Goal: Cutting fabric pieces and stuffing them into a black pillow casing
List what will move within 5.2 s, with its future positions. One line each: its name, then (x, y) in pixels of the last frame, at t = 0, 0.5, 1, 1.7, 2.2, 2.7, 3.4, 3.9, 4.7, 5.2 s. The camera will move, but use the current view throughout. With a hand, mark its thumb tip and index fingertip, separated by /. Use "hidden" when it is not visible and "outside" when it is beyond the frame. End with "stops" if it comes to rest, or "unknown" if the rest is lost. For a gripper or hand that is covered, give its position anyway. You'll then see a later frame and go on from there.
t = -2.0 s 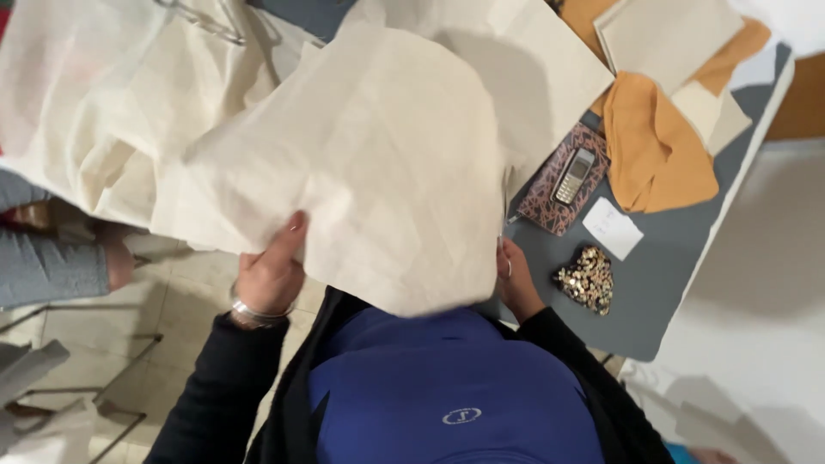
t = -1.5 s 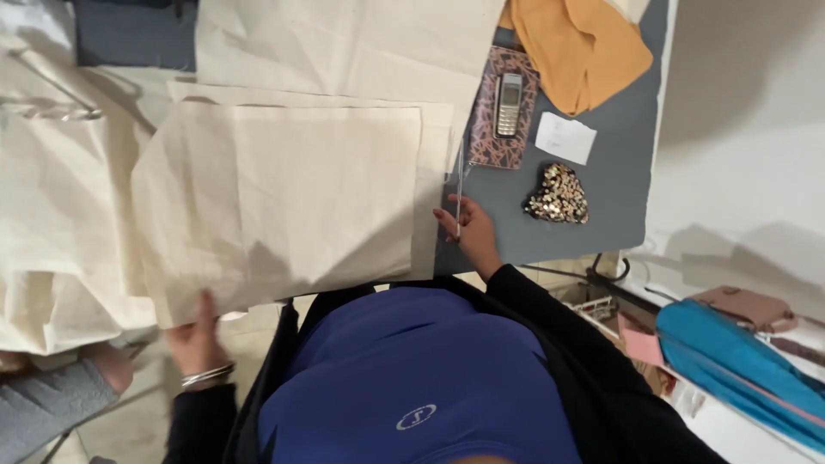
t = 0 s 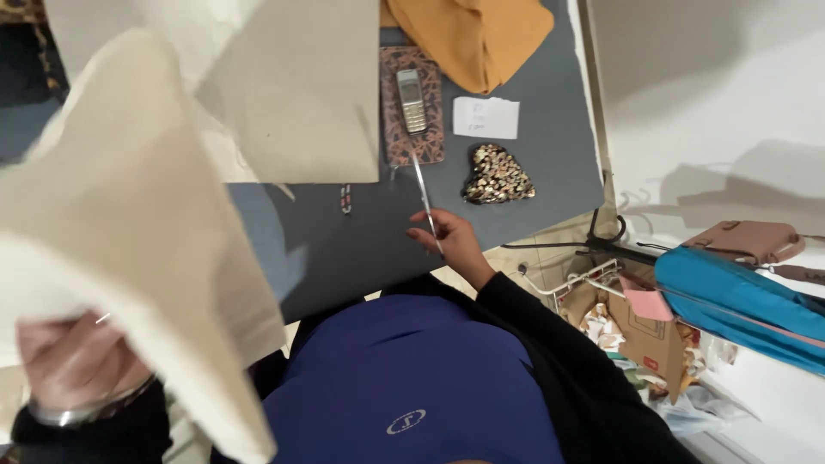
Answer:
cut cream fabric piece: (135, 232) outside (516, 2) (494, 148) stops
silver scissors: (427, 206) (547, 203) (539, 214) (439, 178) (376, 237) (367, 234) (375, 194) (496, 182) (578, 259) (628, 306)
large cream fabric sheet: outside outside outside outside outside outside (64, 348) (158, 310) (336, 425) (401, 438)
left hand: (127, 307)/(93, 237) outside (420, 73)/(407, 38) (247, 332)/(220, 322) (111, 332)/(104, 346) (267, 320)/(231, 269) (347, 293)/(350, 258) (202, 254)/(173, 223) (287, 382)/(291, 375) (252, 395)/(266, 371)
right hand: (410, 235)/(414, 223) (523, 226)/(524, 217) (519, 236)/(521, 229) (434, 217)/(437, 210) (380, 272)/(386, 257) (368, 269)/(378, 257) (356, 206)/(370, 210) (476, 202)/(482, 195) (624, 286)/(628, 263) (585, 337)/(589, 304)

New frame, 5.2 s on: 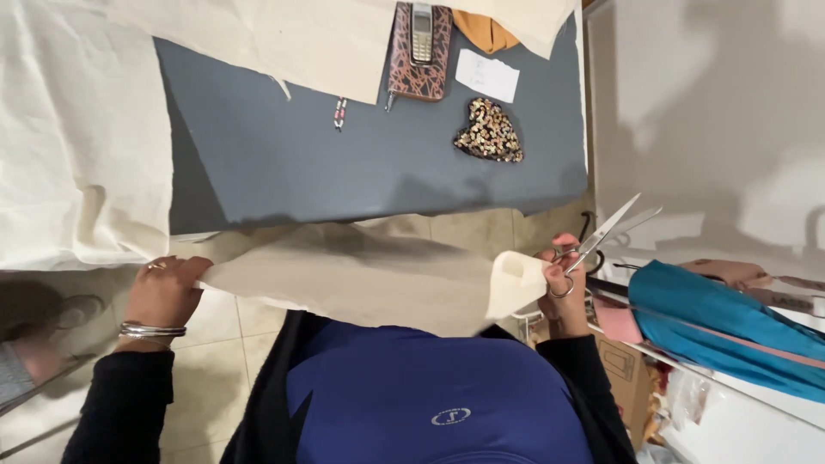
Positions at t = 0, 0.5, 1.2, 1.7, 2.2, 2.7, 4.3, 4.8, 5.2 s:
silver scissors: (596, 241) (511, 238) (575, 224) (573, 223) (566, 215) (592, 159) outside outside (378, 25)
large cream fabric sheet: (335, 271) (308, 267) (315, 279) (321, 276) (321, 273) (306, 243) (19, 161) stops
left hand: (184, 290)/(207, 268) (179, 294)/(168, 284) (213, 328)/(183, 319) (212, 326)/(183, 319) (212, 327)/(184, 320) (242, 271)/(227, 275) outside unknown
right hand: (548, 268)/(557, 245) (510, 265)/(521, 247) (527, 248)/(539, 240) (519, 243)/(534, 236) (515, 239)/(530, 232) (543, 167)/(556, 161) outside/(267, 7) (358, 59)/(356, 68) (371, 78)/(370, 87)

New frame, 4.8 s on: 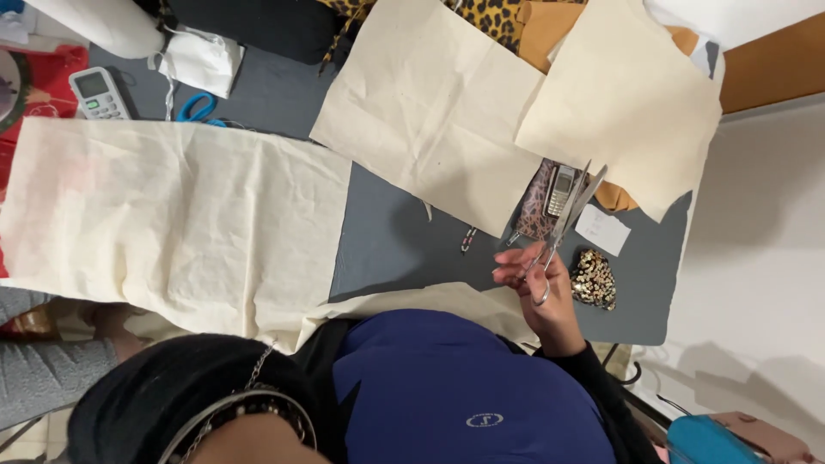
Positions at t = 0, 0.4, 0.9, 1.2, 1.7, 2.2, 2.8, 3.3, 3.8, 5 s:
silver scissors: (565, 226) (560, 236) (575, 264) (650, 268) (630, 280) (641, 282) stops
large cream fabric sheet: (193, 226) (193, 226) (193, 226) (251, 244) (197, 240) (220, 258) (254, 295) (246, 344) (295, 342) (468, 172)
right hand: (539, 268)/(524, 257) (536, 270)/(524, 262) (552, 286)/(546, 273) (623, 293)/(642, 283) (623, 300)/(633, 292) (525, 314)/(549, 270) (547, 311)/(537, 306) (636, 401)/(642, 378) (391, 300)/(369, 336) (417, 281)/(420, 254)

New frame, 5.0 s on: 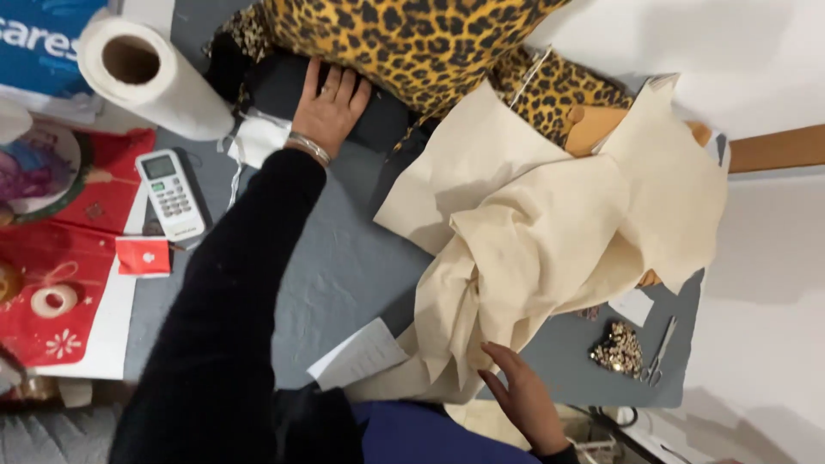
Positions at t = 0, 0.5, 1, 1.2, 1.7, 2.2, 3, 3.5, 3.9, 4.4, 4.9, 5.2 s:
black bolster pillow with leopard ties: (322, 101) (342, 221) (244, 422) outside outside outside outside outside outside outside outside outside
left hand: (349, 110)/(365, 80) (385, 240)/(401, 231) outside outside outside outside outside outside outside outside outside outside
right hand: (481, 373)/(482, 345) (505, 327)/(523, 298) (427, 395)/(423, 364) (359, 427)/(353, 393) outside (74, 430)/(69, 421) outside outside outside outside outside outside

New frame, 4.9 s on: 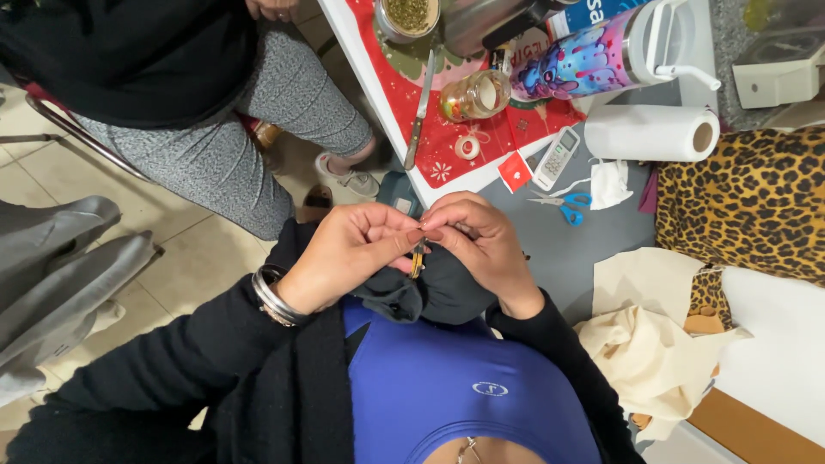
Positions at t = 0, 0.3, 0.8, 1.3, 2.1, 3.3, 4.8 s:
black bolster pillow with leopard ties: (441, 289) (439, 293) (436, 298) (433, 294) (395, 284) (357, 179) (345, 143)
left hand: (422, 235)/(426, 228) (417, 241)/(423, 237) (415, 251)/(424, 242) (409, 243)/(420, 235) (375, 239)/(389, 232) (290, 99)/(301, 91) (324, 132)/(286, 90)
right hand: (431, 230)/(426, 222) (426, 236)/(418, 229) (426, 240)/(417, 237) (427, 229)/(418, 226) (395, 236)/(387, 222) (341, 158)/(323, 124) (358, 55)/(342, 70)

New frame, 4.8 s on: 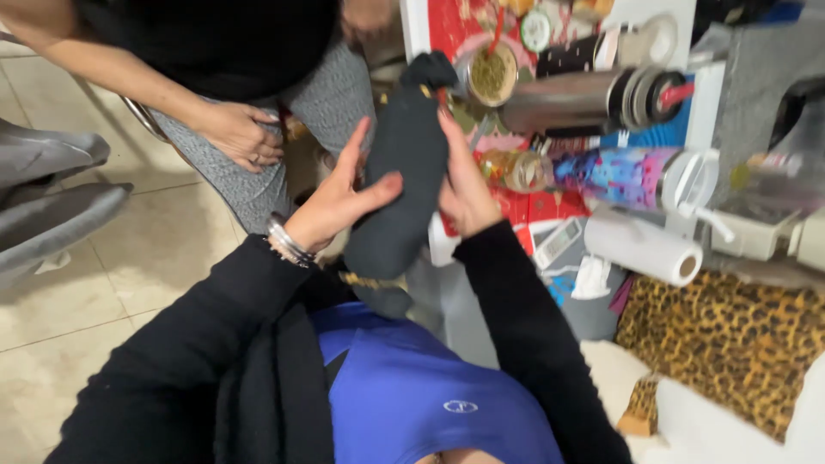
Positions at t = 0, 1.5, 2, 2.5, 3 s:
black bolster pillow with leopard ties: (400, 180) (353, 152) (402, 131) (389, 130) (383, 136)
left hand: (395, 170)/(362, 114) (373, 128)/(308, 115) (351, 229)/(359, 210) (332, 212)/(330, 194) (319, 180)/(316, 169)
right hand: (441, 108)/(414, 112) (399, 188)/(409, 156) (432, 155)/(413, 152) (412, 154)/(392, 149) (395, 151)/(380, 147)

